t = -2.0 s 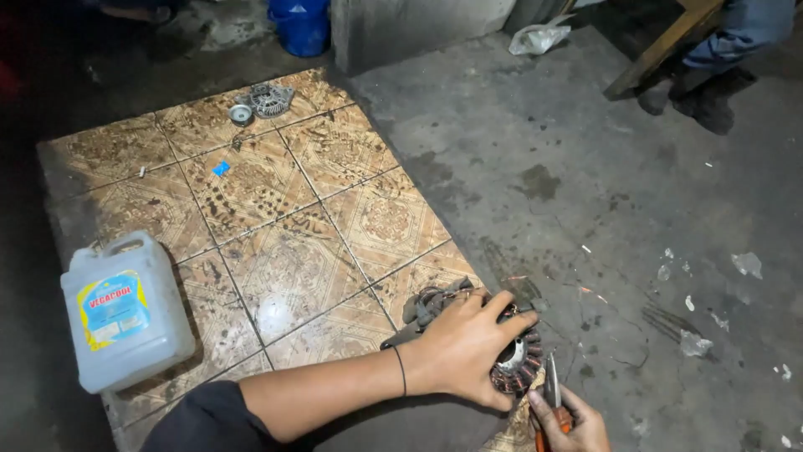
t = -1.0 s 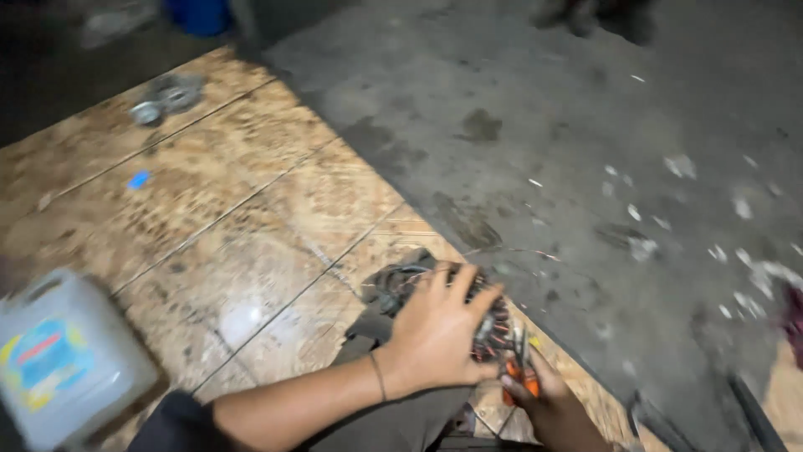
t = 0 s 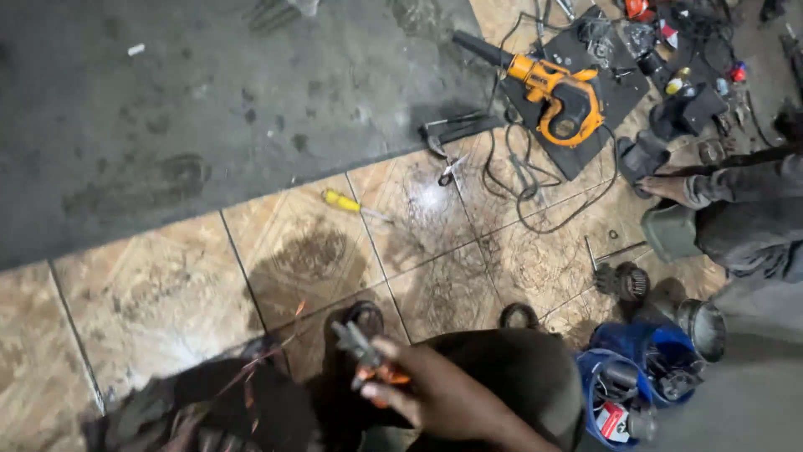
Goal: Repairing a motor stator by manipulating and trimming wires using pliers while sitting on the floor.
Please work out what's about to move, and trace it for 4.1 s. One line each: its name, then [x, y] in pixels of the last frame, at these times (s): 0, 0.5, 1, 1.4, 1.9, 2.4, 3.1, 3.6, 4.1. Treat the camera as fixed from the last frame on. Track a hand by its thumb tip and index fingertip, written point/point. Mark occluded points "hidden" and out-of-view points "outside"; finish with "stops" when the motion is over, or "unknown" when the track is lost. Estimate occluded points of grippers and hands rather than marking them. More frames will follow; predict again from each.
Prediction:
round motor stator with copper windings: [237, 378] [259, 397] [292, 331] [311, 323] [297, 361] [274, 356] [219, 371] [224, 371] [213, 379]
orange-handled needle-nose pliers: [373, 360] [395, 296] [401, 294] [396, 293] [404, 289] [408, 291] [406, 283] [370, 301] [337, 327]
left hand: [277, 413]/[203, 354] [310, 405]/[242, 334] [339, 345]/[283, 274] [351, 342]/[317, 274] [341, 378]/[305, 305] [321, 373]/[276, 297] [275, 380]/[227, 316] [284, 377]/[217, 323] [286, 373]/[200, 333]
right hand: [374, 400]/[362, 376] [386, 311]/[386, 304] [398, 311]/[390, 293] [393, 312]/[391, 272] [399, 309]/[397, 274] [400, 306]/[395, 289] [404, 303]/[397, 269] [369, 328]/[354, 285] [335, 353]/[306, 299]

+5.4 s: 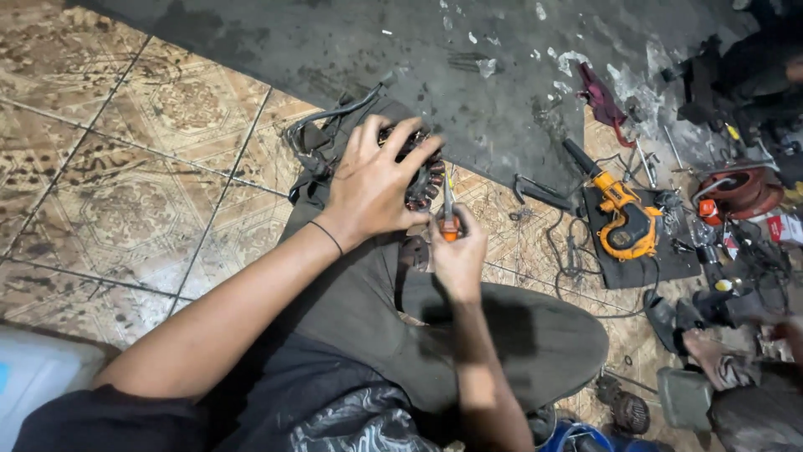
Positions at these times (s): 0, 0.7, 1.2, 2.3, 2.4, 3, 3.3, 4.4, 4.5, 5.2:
round motor stator with copper windings: [406, 169] [402, 161] [410, 168] [415, 170] [416, 169] [417, 171] [420, 171] [421, 174] [423, 174] [428, 176]
orange-handled needle-nose pliers: [449, 221] [441, 228] [426, 227] [447, 234] [452, 233] [444, 234] [448, 231] [437, 231] [436, 232] [442, 237]
left hand: [422, 214]/[436, 142] [417, 212]/[430, 138] [405, 218]/[437, 141] [399, 213]/[446, 137] [401, 215]/[448, 138] [411, 222]/[447, 145] [412, 224]/[447, 145] [417, 213]/[452, 144] [423, 199]/[453, 144] [427, 222]/[459, 145]
right hand: [429, 223]/[435, 219] [423, 230]/[423, 224] [407, 227]/[412, 222] [441, 256]/[424, 225] [450, 258]/[430, 231] [432, 239]/[427, 229] [428, 248]/[426, 232] [414, 239]/[420, 232] [415, 238]/[424, 230] [427, 238]/[430, 222]

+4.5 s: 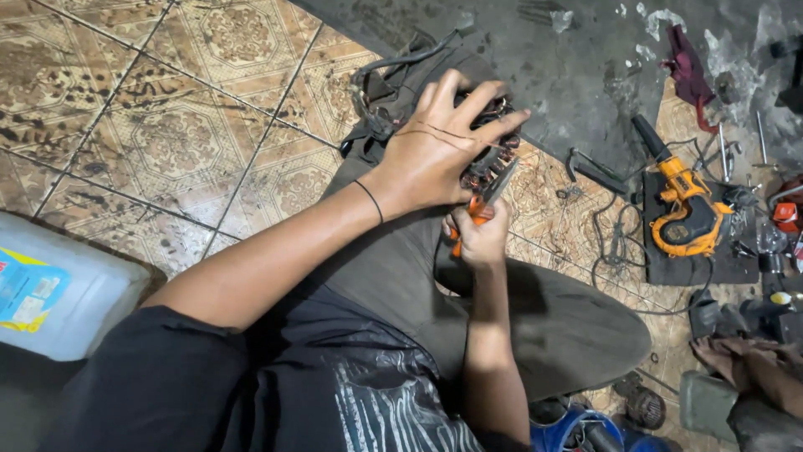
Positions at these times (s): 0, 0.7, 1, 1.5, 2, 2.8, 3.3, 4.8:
round motor stator with copper windings: [479, 143] [485, 147] [479, 142] [481, 142] [480, 151] [480, 158] [480, 155] [498, 169]
orange-handled needle-nose pliers: [481, 207] [487, 213] [488, 234] [493, 226] [496, 227] [500, 236] [504, 232] [511, 248]
left hand: [475, 172]/[522, 112] [476, 197]/[530, 113] [462, 192]/[520, 111] [463, 188]/[524, 107] [468, 207]/[524, 121] [475, 202]/[528, 125] [469, 205]/[526, 124] [486, 219]/[543, 138]
right hand: [456, 210]/[467, 203] [470, 212]/[476, 196] [464, 244]/[471, 207] [476, 238]/[481, 216] [490, 230]/[495, 211] [484, 248]/[507, 218] [476, 238]/[507, 211] [487, 244]/[499, 255]

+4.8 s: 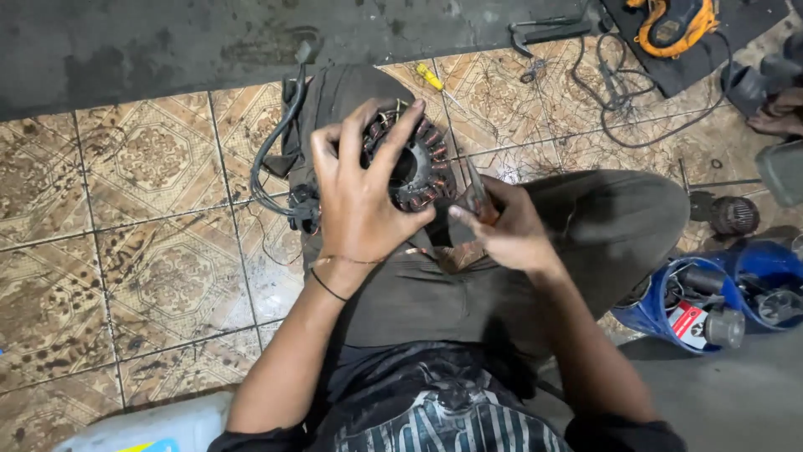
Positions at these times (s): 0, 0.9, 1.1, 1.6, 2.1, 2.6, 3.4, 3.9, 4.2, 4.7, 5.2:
round motor stator with copper windings: [404, 158] [412, 160] [406, 159] [387, 153] [388, 148] [388, 149] [387, 153] [391, 154] stops
orange-handled needle-nose pliers: [482, 203] [523, 176] [509, 156] [537, 184] [541, 243] [495, 219] [741, 108] [764, 151] [498, 197] [446, 177] [446, 180]
left hand: [430, 203]/[421, 105] [441, 200]/[436, 114] [436, 197]/[427, 111] [424, 188]/[402, 102] [434, 181]/[409, 93] [416, 185]/[409, 96] [415, 187]/[407, 100] [418, 194]/[414, 104] stops
right hand: [455, 212]/[473, 218] [514, 190]/[523, 197] [494, 174]/[509, 176] [523, 199]/[519, 165] [545, 261]/[505, 215] [513, 237]/[504, 229] [745, 118]/[756, 132] [746, 146]/[753, 141] [481, 210]/[495, 222] [433, 190]/[437, 200] [429, 190]/[431, 195]

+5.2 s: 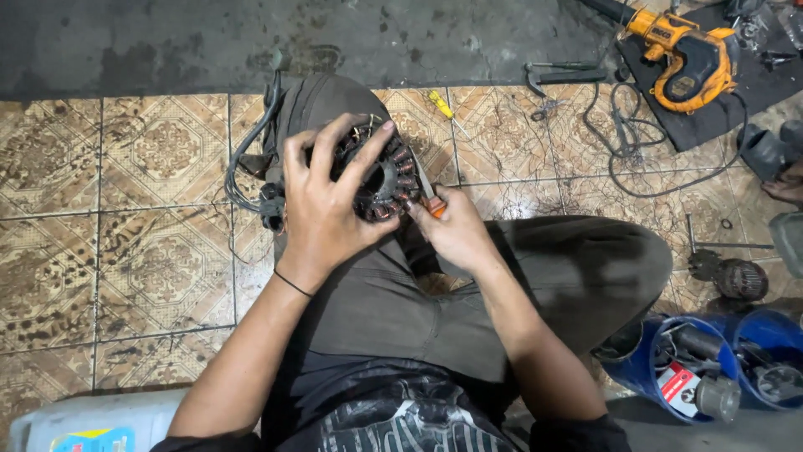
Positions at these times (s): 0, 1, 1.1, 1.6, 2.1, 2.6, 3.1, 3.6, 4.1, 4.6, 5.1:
orange-handled needle-nose pliers: [432, 202] [464, 200] [461, 203] [428, 219] [439, 221] [420, 224] [437, 220] [442, 221] [442, 214] [458, 208] [437, 228]
right hand: [414, 210]/[416, 215] [459, 216]/[476, 244] [454, 225]/[460, 231] [410, 239]/[423, 241] [414, 233]/[426, 242] [394, 224]/[402, 238] [421, 221]/[422, 223] [425, 236]/[437, 207] [428, 231]/[434, 196] [449, 228]/[453, 194] [411, 237]/[419, 239]

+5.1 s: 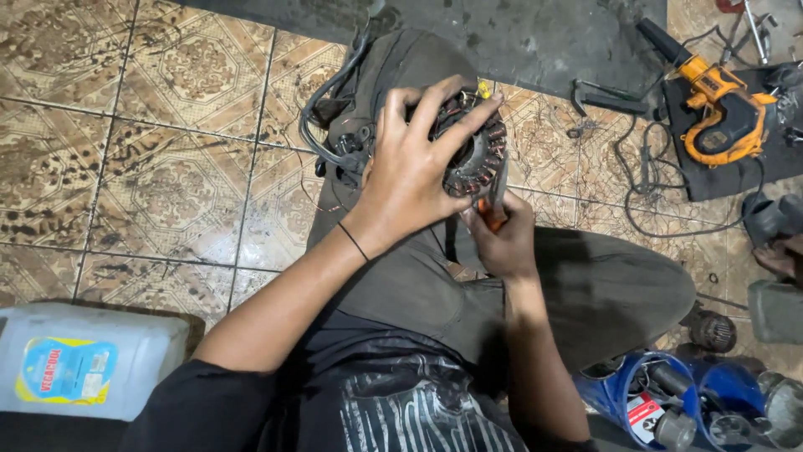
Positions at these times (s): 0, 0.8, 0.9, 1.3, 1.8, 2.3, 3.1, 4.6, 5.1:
round motor stator with copper windings: [463, 144] [456, 141] [455, 143] [453, 140] [453, 140] [462, 144] [455, 148] [444, 149] [462, 141]
orange-handled needle-nose pliers: [493, 210] [482, 213] [479, 195] [462, 185] [474, 207] [474, 202] [468, 209] [458, 191] [485, 225]
left hand: [477, 184]/[495, 101] [466, 186]/[493, 102] [464, 186]/[489, 104] [471, 177]/[489, 101] [485, 186]/[486, 99] [486, 191]/[488, 104] [472, 187]/[488, 110] [460, 187]/[474, 114] [474, 199]/[484, 95]
right hand: [464, 213]/[473, 217] [460, 206]/[464, 202] [455, 197]/[459, 190] [448, 191]/[446, 190] [458, 215]/[456, 208] [461, 215]/[454, 202] [450, 208]/[452, 214] [446, 198]/[449, 203] [470, 235]/[472, 203]

